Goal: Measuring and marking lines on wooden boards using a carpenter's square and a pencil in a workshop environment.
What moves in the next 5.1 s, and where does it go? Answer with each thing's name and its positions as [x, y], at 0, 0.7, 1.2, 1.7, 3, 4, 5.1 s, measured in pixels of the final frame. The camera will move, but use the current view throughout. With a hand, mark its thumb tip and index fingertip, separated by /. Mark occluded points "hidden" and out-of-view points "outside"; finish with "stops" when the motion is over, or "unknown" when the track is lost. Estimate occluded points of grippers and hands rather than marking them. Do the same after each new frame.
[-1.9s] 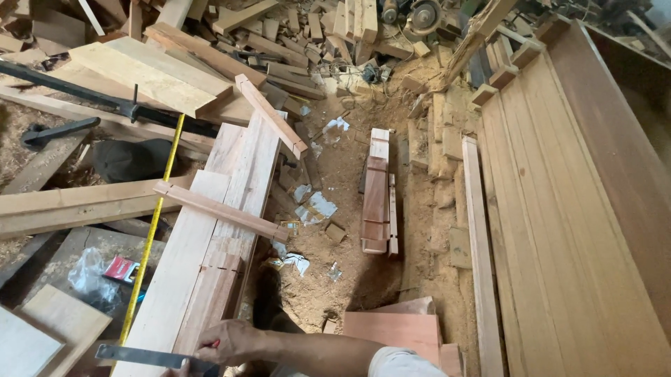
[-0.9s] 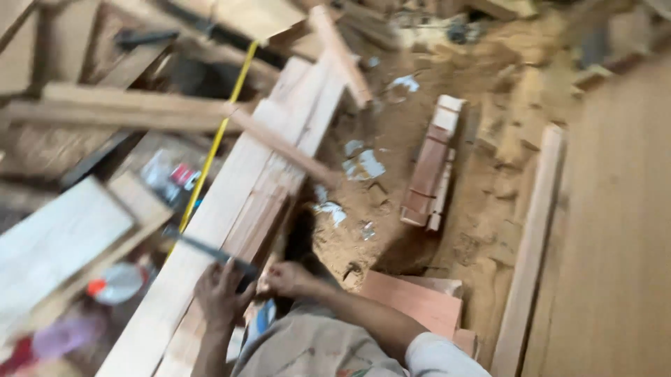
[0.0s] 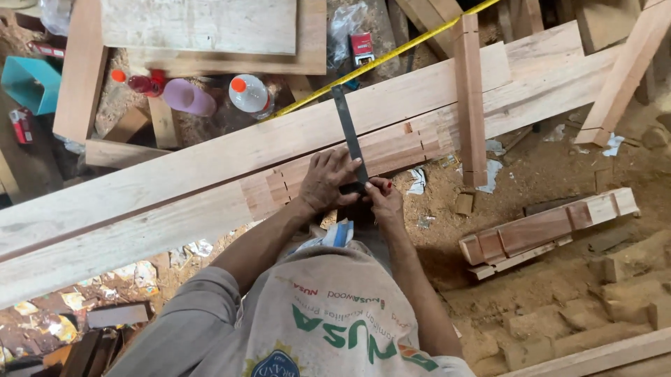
red pencil: [385, 185] [386, 186] [385, 184] [403, 168] [387, 160] [387, 172] [391, 183]
right hand: [366, 184]/[367, 181] [367, 184]/[366, 181] [369, 182]/[368, 182] [407, 151]/[390, 160] [377, 150]/[375, 151] [379, 166]/[375, 171] [378, 171]/[375, 174]

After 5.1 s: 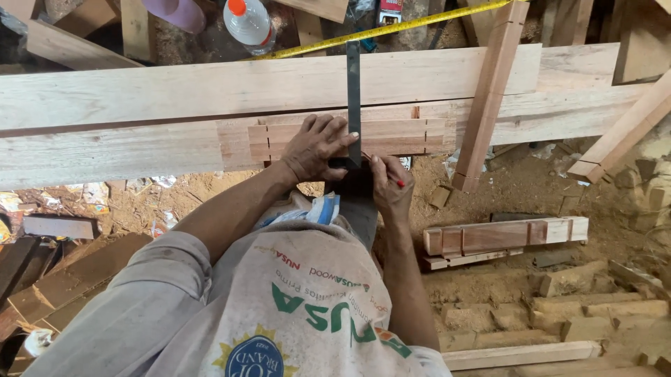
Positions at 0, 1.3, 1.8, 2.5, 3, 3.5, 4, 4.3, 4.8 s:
metal carpenter's square: [354, 103] [357, 100] [354, 104] [131, 95] [126, 120] stops
red pencil: [385, 172] [386, 169] [387, 188] [388, 205] [421, 194] [468, 155] [461, 130] [460, 128] [454, 111]
left hand: [345, 171]/[358, 135] [347, 174]/[360, 136] [338, 172]/[348, 147] [190, 152]/[170, 144] [181, 152]/[166, 149] [228, 142]/[212, 136] [253, 127]/[240, 127] [259, 124]/[248, 128] [261, 117]/[250, 124]
right hand: [374, 156]/[369, 158] [373, 150]/[371, 151] [390, 197]/[379, 205] [380, 202]/[375, 205] [405, 187]/[408, 188] [450, 148]/[452, 148] [444, 128]/[441, 131] [440, 123]/[437, 133] [427, 119]/[436, 126]

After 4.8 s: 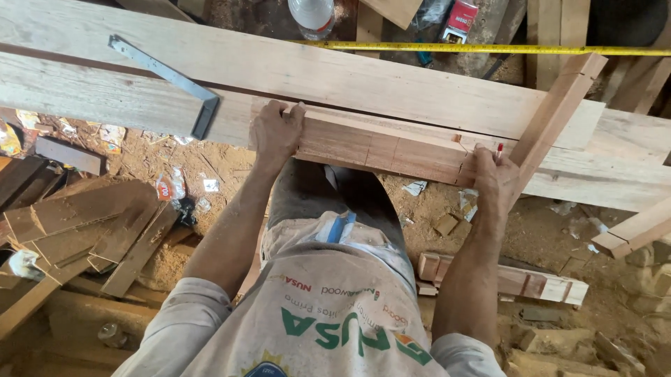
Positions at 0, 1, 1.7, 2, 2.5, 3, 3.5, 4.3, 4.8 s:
red pencil: [499, 153] [516, 173] [500, 183] [496, 181] stops
left hand: [304, 108]/[291, 113] [294, 126]/[287, 111] [296, 124]/[290, 116] [295, 123]/[289, 116] [294, 123]/[288, 115] [287, 128]/[283, 124] [286, 131]/[282, 131] [284, 130]/[283, 136] [285, 130]/[282, 137]
right hand: [470, 154]/[475, 162] [485, 160]/[494, 157] [482, 174]/[485, 173] [477, 172]/[479, 170] [474, 173]/[477, 171] [471, 172]/[476, 177] [472, 175]/[473, 186] [465, 178]/[467, 181] [466, 177]/[469, 180]

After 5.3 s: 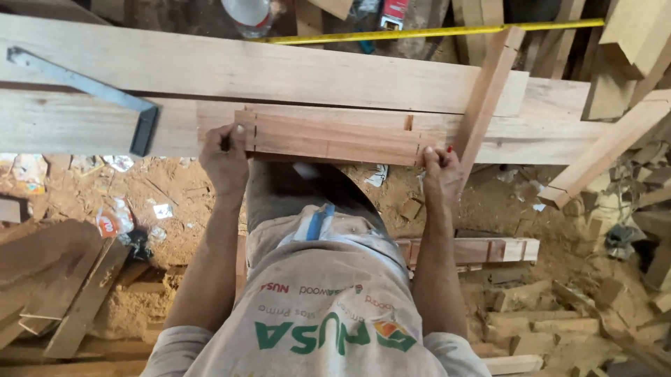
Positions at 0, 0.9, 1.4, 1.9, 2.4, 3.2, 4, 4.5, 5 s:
red pencil: [448, 152] [405, 165] [402, 171] [420, 168] [396, 173] [456, 188] [434, 180] [403, 192] [450, 160]
right hand: [427, 149]/[427, 155] [411, 159]/[418, 151] [409, 163]/[417, 149] [414, 160]/[424, 150] [402, 164]/[402, 151] [470, 178]/[445, 167] [430, 166]/[433, 160] [392, 180]/[397, 167] [442, 157]/[440, 154]

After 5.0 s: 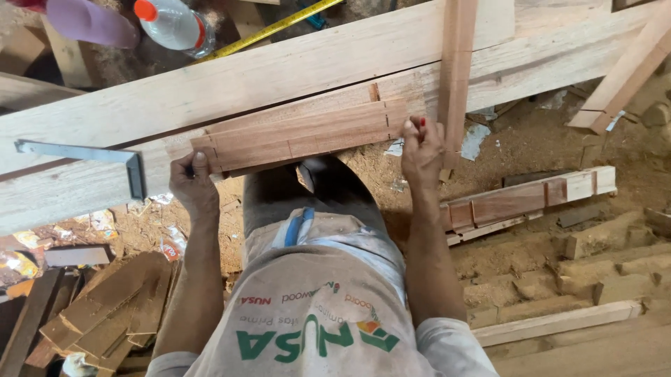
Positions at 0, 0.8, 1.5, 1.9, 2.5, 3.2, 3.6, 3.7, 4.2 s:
red pencil: [421, 125] [411, 121] [414, 118] [411, 120] [414, 117] [412, 121] [435, 144] [440, 152] [440, 174]
pair of short marked wooden strips: [301, 136] [288, 141] [289, 140] [287, 141] [287, 141] [286, 142] [297, 137] [300, 137] [307, 133]
left hand: [200, 150]/[196, 153] [188, 160]/[192, 163] [190, 159]/[192, 165] [190, 159]/[194, 167] [189, 159]/[191, 170] [186, 156]/[170, 150] [315, 166]/[290, 114] [317, 165]/[299, 110] [316, 159]/[303, 110]
right hand: [409, 124]/[410, 120] [390, 125]/[391, 126] [391, 128]/[394, 126] [388, 130]/[388, 130] [390, 129]/[393, 128] [393, 126]/[398, 127] [416, 141]/[420, 140] [420, 148]/[424, 147] [423, 167]/[427, 165]

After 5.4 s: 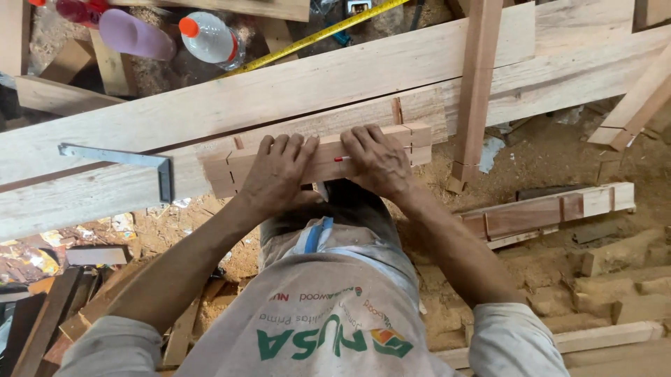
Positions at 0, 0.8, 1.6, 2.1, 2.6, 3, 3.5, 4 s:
red pencil: [344, 159] [396, 160] [370, 172] [384, 172] [413, 147] [413, 144] stops
pair of short marked wooden strips: [320, 159] [320, 148] [323, 149] [324, 149] [302, 162] stops
left hand: [319, 199]/[318, 140] [314, 176]/[312, 127] [315, 177]/[312, 127] [313, 175]/[312, 129] [259, 182]/[222, 160] [211, 176]/[207, 169] [213, 172]/[212, 172] [213, 171]/[212, 171]
right hand: [345, 174]/[343, 138] [382, 154]/[401, 136] [376, 167]/[375, 146] [380, 167]/[389, 145] [399, 149]/[410, 155] [391, 147]/[401, 145] stops

